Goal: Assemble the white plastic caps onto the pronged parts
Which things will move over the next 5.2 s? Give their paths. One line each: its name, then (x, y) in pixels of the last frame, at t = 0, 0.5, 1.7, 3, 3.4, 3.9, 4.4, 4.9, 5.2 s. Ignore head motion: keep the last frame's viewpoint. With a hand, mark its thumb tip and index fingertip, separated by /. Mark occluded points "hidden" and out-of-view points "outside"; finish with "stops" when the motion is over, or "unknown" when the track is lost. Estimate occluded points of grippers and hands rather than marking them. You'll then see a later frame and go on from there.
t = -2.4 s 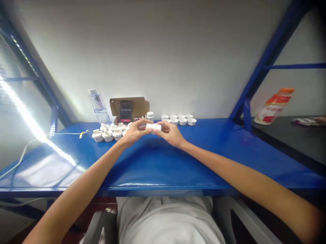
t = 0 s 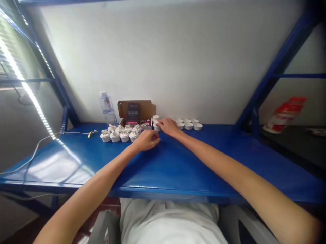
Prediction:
white plastic cap: hidden (171, 126) (165, 133) (166, 137) (168, 137) (169, 134) (172, 136) (170, 133) (168, 132)
white pronged part: (134, 136) hidden (160, 141) (158, 138) (161, 137) (161, 134) (165, 137) (163, 135) (166, 137)
left hand: (160, 140)/(158, 142) (147, 133)/(147, 129) (163, 149)/(163, 135) (161, 130)/(162, 141) (167, 144)/(166, 134) (168, 138)/(160, 132) (171, 143)/(167, 134) (168, 141)/(164, 134) (165, 143)/(163, 140)

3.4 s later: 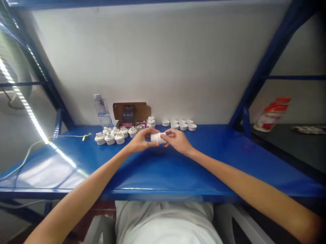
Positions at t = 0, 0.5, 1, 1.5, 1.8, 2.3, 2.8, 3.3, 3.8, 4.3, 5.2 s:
white plastic cap: (162, 138) (164, 135) (166, 137) (164, 134) (162, 133) (158, 119) stops
white pronged part: (155, 138) (156, 135) (159, 138) (158, 136) (161, 139) (158, 124) stops
white plastic cap: (166, 123) (166, 123) (166, 123) (166, 123) (166, 123) (164, 130) (162, 138) (166, 126) (166, 128) (163, 132) (163, 125)
white pronged part: (132, 132) (132, 132) (132, 132) (132, 132) (132, 132) (135, 133) (138, 134) (142, 134) (141, 134) (153, 142) (155, 134)
left hand: (161, 145)/(160, 135) (162, 139)/(155, 134) (165, 145)/(161, 135) (162, 142)/(159, 136) (160, 144)/(158, 141) (145, 136)/(144, 130) (141, 135)/(140, 130) (144, 137)/(144, 131) (144, 138)/(145, 132) (154, 144)/(154, 134) (155, 138)/(157, 131)
right hand: (161, 136)/(163, 137) (164, 135)/(161, 132) (166, 129)/(164, 138) (164, 132)/(165, 132) (162, 134)/(162, 130) (160, 121)/(159, 116) (165, 133)/(163, 130) (169, 136)/(165, 124) (168, 133)/(166, 121) (164, 139)/(161, 130) (165, 130)/(164, 120)

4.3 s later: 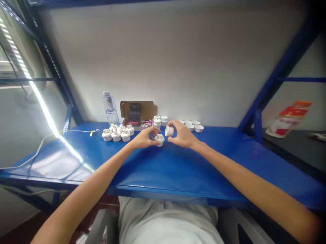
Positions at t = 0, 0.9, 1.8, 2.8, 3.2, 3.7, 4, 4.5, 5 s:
white plastic cap: (170, 131) (171, 124) (166, 132) (166, 136) (169, 135) (170, 138) (168, 135) (166, 123) (166, 122)
white pronged part: (159, 140) (163, 133) (160, 132) (161, 135) (165, 135) (165, 140) (165, 138) (166, 128) (167, 127)
white plastic cap: (183, 126) (183, 126) (183, 126) (183, 126) (183, 126) (183, 126) (183, 126) (176, 131) (169, 135)
left hand: (160, 143)/(160, 133) (162, 137)/(163, 130) (159, 129)/(160, 133) (159, 126)/(158, 142) (163, 130)/(162, 136) (167, 132)/(165, 137) (167, 140)/(164, 138) (148, 133)/(146, 128) (137, 130)/(137, 126)
right hand: (170, 138)/(168, 129) (173, 129)/(172, 120) (166, 139)/(167, 129) (165, 142)/(160, 136) (166, 134)/(164, 134) (171, 129)/(171, 135) (168, 129)/(170, 131) (165, 123)/(167, 120) (171, 133)/(167, 132)

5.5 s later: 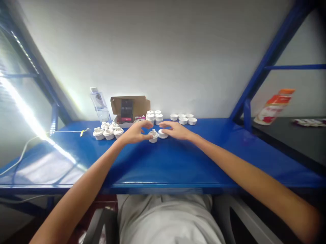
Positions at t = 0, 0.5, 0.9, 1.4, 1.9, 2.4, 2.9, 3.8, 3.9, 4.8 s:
white plastic cap: (163, 134) (154, 131) (157, 130) (159, 133) (159, 130) (163, 129) (169, 121) (165, 113) stops
white pronged part: (153, 136) (154, 138) (151, 132) (152, 133) (152, 130) (157, 128) (169, 125) (165, 119) stops
white plastic cap: (174, 117) (174, 117) (174, 117) (174, 117) (174, 117) (174, 117) (173, 122) (171, 129) (172, 129) (165, 148)
white pronged part: (118, 133) (118, 133) (118, 133) (118, 133) (118, 133) (118, 133) (118, 133) (143, 138) (146, 137) (152, 137)
left hand: (154, 138)/(154, 130) (157, 142)/(154, 135) (155, 137)/(155, 133) (158, 137)/(157, 134) (156, 131)/(156, 133) (158, 129)/(156, 125) (155, 141)/(155, 135) (150, 136)/(150, 131) (153, 139)/(153, 131) (156, 144)/(153, 137)
right hand: (164, 131)/(158, 128) (154, 135)/(153, 129) (156, 137)/(156, 127) (156, 129)/(156, 131) (156, 131)/(157, 131) (163, 120)/(163, 130) (168, 120)/(170, 118) (172, 129)/(171, 128) (173, 128)/(173, 128) (164, 135)/(158, 130)

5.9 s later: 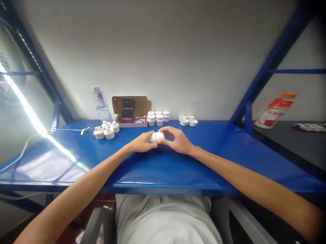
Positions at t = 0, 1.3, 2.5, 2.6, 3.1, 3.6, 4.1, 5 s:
white plastic cap: (160, 138) (164, 144) (168, 139) (169, 140) (171, 133) (165, 133) (169, 135) (161, 133)
white pronged part: (153, 138) hidden (160, 141) (161, 142) (162, 134) (159, 133) (163, 136) (155, 133)
left hand: (159, 145)/(158, 140) (161, 152)/(159, 151) (166, 137)/(163, 141) (166, 135)/(163, 140) (170, 140)/(165, 134) (167, 132)/(161, 134) (166, 127)/(159, 134) (154, 124)/(152, 133)
right hand: (160, 142)/(159, 133) (161, 141)/(160, 139) (166, 138)/(165, 136) (166, 138)/(166, 136) (171, 130)/(169, 133) (169, 128)/(166, 133) (171, 133)/(165, 130) (160, 141)/(159, 131)

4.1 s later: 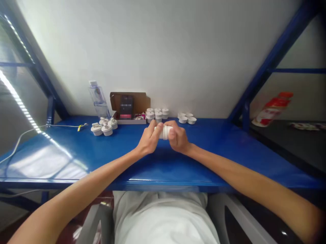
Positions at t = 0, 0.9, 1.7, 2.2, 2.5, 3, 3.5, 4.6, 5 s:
white plastic cap: (168, 132) (160, 131) (159, 132) (156, 134) (155, 133) (160, 129) (165, 130) (167, 115) (167, 115)
white pronged part: (162, 133) (153, 130) (154, 132) (150, 134) (150, 133) (155, 129) (160, 130) (167, 120) (167, 120)
white plastic cap: (183, 119) (183, 119) (183, 119) (183, 119) (183, 119) (183, 119) (183, 119) (177, 123) (174, 129)
white pronged part: (107, 130) (107, 130) (107, 130) (107, 130) (107, 130) (107, 130) (107, 130) (120, 131) (125, 132)
left hand: (165, 124)/(158, 131) (152, 121)/(151, 130) (151, 124)/(152, 134) (152, 126)/(151, 134) (152, 126)/(149, 134) (155, 123)/(153, 130) (165, 133)/(163, 132) (121, 124)/(115, 120) (132, 133)/(131, 127)
right hand: (171, 130)/(164, 127) (159, 138)/(158, 128) (158, 139)/(154, 132) (159, 139)/(152, 132) (161, 138)/(153, 137) (158, 133)/(157, 129) (165, 122)/(167, 129) (177, 123)/(175, 122) (178, 123)/(175, 123)

